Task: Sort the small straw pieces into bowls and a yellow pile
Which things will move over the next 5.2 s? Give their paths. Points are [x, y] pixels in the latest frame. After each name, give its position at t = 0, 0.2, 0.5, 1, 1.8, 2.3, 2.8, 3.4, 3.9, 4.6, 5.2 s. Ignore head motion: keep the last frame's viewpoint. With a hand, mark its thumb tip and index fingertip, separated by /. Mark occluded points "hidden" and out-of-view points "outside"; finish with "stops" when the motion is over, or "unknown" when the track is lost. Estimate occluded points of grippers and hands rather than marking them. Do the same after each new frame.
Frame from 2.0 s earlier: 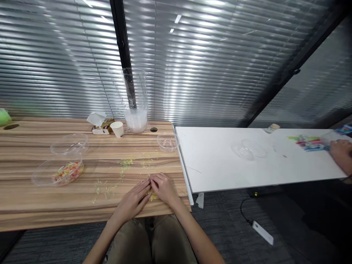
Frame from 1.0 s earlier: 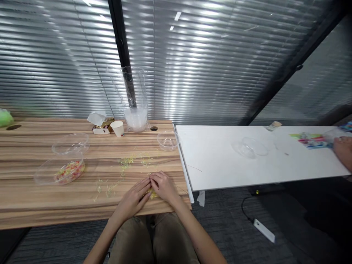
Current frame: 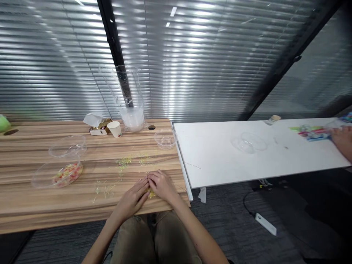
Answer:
left hand: [148, 194]/[153, 182] [148, 195]/[153, 182] [148, 198]/[152, 182] [150, 201]/[154, 183] [137, 208]/[141, 190] [135, 211]/[139, 194] [136, 210]/[139, 194] [135, 210]/[140, 194] [136, 210]/[140, 193] [135, 210]/[140, 194] [131, 219]/[135, 201]

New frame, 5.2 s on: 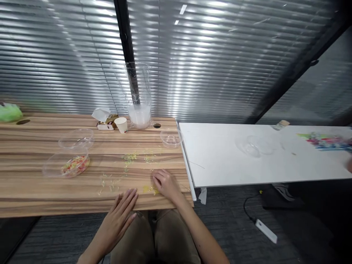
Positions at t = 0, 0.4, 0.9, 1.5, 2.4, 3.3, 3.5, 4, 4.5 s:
left hand: [134, 213]/[139, 196] [134, 211]/[139, 194] [150, 203]/[155, 185] [161, 205]/[169, 188] [164, 163]/[166, 154] [153, 163]/[155, 156] [158, 159]/[161, 153] [159, 164]/[161, 155] [154, 183]/[157, 168]
right hand: [155, 177]/[150, 178] [157, 175]/[152, 175] [167, 168]/[162, 167] [169, 166]/[164, 167] [168, 162]/[164, 153] [164, 157]/[161, 151] [163, 158]/[161, 152] [167, 185]/[162, 176] [167, 193]/[162, 185]

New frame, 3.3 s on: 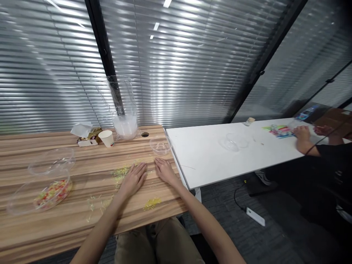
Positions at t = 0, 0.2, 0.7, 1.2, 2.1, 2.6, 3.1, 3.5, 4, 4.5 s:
left hand: [146, 174]/[148, 166] [151, 169]/[153, 163] [153, 174]/[153, 164] [149, 196]/[151, 179] [146, 207]/[149, 187] [146, 211]/[153, 194] [150, 161]/[153, 153] [149, 163]/[152, 155] [143, 175]/[151, 165] [163, 177]/[168, 169]
right hand: [157, 166]/[153, 160] [156, 167]/[153, 161] [164, 194]/[158, 186] [165, 203]/[158, 195] [162, 198]/[157, 186] [156, 165]/[152, 160] [157, 166]/[152, 163] [158, 166]/[153, 165] [160, 167]/[155, 164] [175, 199]/[167, 193]

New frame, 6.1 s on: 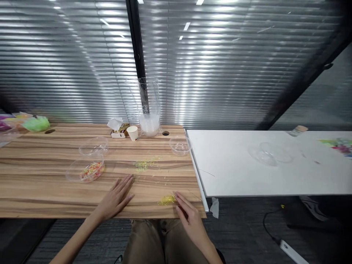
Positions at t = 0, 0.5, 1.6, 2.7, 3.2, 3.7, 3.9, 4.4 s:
pile of mixed green and yellow straw pieces: [143, 166] [143, 166] [143, 166] [143, 166] [149, 164] [151, 161] [147, 164] [147, 164]
left hand: [132, 196]/[135, 178] [142, 176]/[142, 164] [124, 170]/[130, 166] [157, 191]/[159, 194] [149, 166]/[149, 158] [148, 168]/[149, 158] [145, 167]/[144, 157] [145, 166]/[142, 155]
right hand: [177, 207]/[173, 195] [178, 205]/[174, 194] [180, 204]/[174, 197] [180, 206]/[173, 200] [180, 206]/[173, 199] [165, 180]/[160, 172] [153, 168]/[149, 163] [152, 169]/[149, 163]

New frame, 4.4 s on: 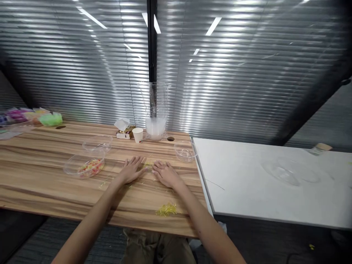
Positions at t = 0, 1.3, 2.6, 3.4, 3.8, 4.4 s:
left hand: [146, 169]/[144, 158] [144, 167]/[147, 166] [145, 167]/[147, 169] [145, 167]/[147, 168] [147, 167]/[149, 169] [145, 166]/[146, 168]

